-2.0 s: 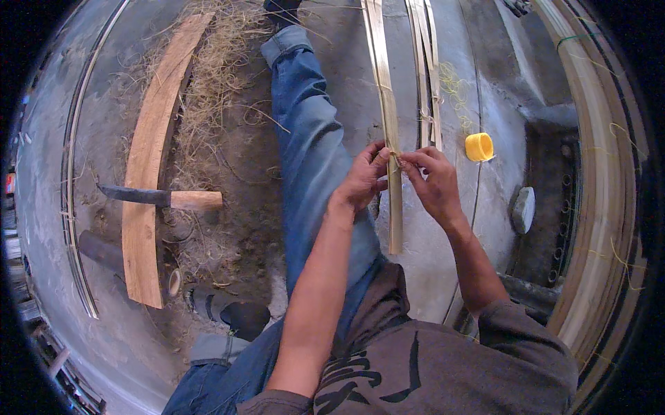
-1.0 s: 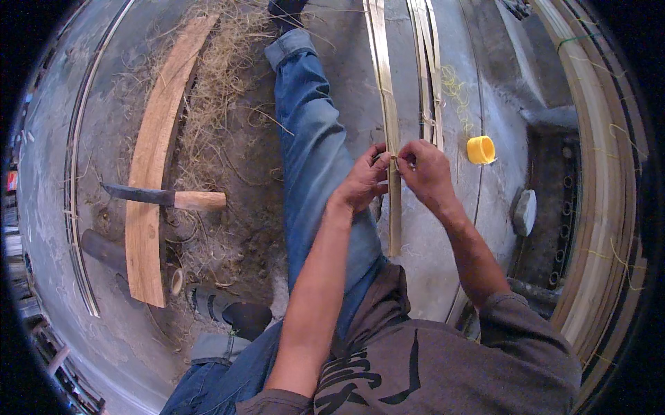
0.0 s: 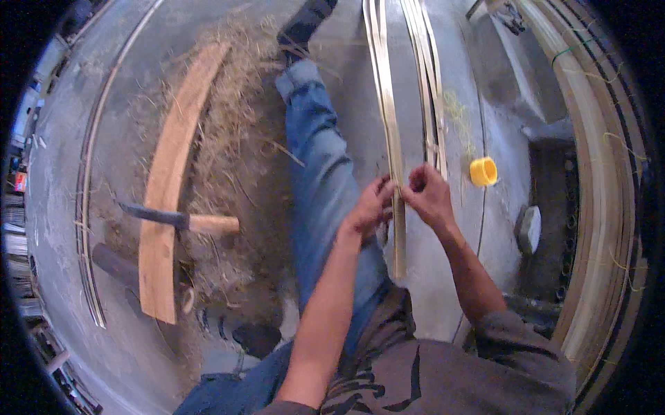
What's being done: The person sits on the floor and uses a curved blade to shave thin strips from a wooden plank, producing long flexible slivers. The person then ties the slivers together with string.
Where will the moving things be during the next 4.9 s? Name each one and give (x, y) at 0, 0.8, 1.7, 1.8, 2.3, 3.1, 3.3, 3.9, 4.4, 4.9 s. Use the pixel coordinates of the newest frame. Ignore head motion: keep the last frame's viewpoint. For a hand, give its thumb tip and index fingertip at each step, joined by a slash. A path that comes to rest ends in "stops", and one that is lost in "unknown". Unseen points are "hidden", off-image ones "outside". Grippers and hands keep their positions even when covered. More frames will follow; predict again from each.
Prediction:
tied bundle of pale bamboo strips: (390, 119) (400, 122) (399, 124) (397, 126) (402, 128) (400, 121) (395, 104) (425, 67) (336, 79) (336, 79)
left hand: (395, 184)/(399, 181) (389, 181)/(398, 177) (390, 181)/(402, 181) (390, 181)/(402, 181) (396, 183)/(402, 181) (396, 187)/(402, 183) (393, 188)/(398, 183) (392, 187)/(389, 178) (354, 178)/(360, 181) (98, 292)/(97, 292)
right hand: (401, 187)/(411, 181) (409, 182)/(404, 177) (424, 182)/(421, 188) (425, 193)/(420, 201) (396, 170)/(401, 169) (414, 160)/(418, 165) (423, 208)/(413, 218) (422, 162)/(419, 167) (384, 165)/(386, 157) (245, 228)/(230, 207)

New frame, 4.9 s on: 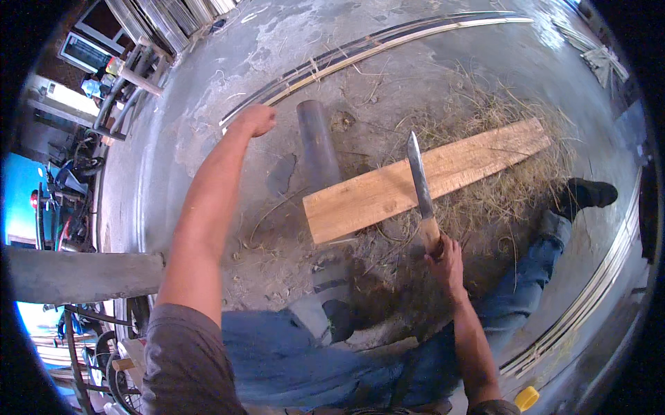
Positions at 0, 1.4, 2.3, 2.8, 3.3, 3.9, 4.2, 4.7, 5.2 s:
curved knife with wooden handle: (424, 200) (424, 202) (412, 195) stops
bundle of long yellowish bamboo slats: (364, 54) (344, 63) (442, 165) (418, 199) (388, 202) (389, 208) (386, 211) (385, 220) (380, 210)
left hand: (272, 125)/(270, 122) (265, 112)/(257, 103) (336, 228)/(320, 214) (334, 257)/(322, 242) (409, 204)/(393, 184) (403, 205)/(398, 191) (399, 210)/(388, 198) (398, 219)/(391, 202) (395, 216)/(394, 198)
right hand: (431, 259)/(444, 237) (425, 263)/(438, 241) (432, 243)/(446, 226) (436, 198)/(431, 199) (379, 213)/(378, 212) (379, 221)/(378, 212) (376, 228)/(375, 217) (375, 237)/(372, 226) (406, 257)/(407, 254)

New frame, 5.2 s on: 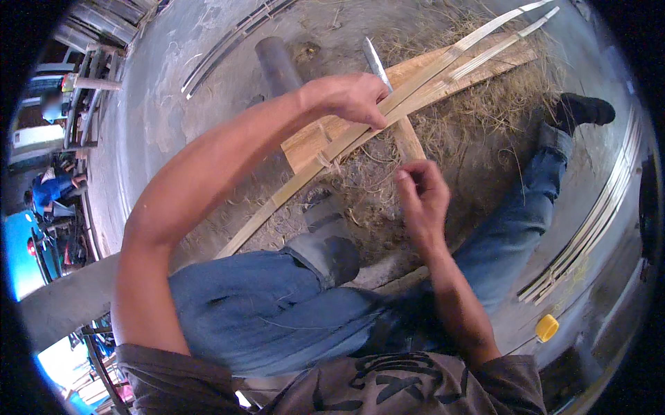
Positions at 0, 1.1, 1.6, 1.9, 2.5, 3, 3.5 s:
bundle of long yellowish bamboo slats: (364, 131) (378, 150) (369, 135) (369, 134) (358, 119) (400, 92) (350, 113)
left hand: (380, 127)/(376, 111) (401, 152)/(381, 134) (384, 134)/(375, 118) (380, 134)/(373, 116) (371, 120)/(365, 102) (314, 147)/(316, 153) (300, 160)/(294, 169)
right hand: (400, 172)/(401, 169) (355, 82)/(353, 72) (340, 166)/(342, 176) (345, 166)/(343, 166) (335, 179)/(339, 166) (361, 135)/(345, 151) (360, 131)/(369, 132)

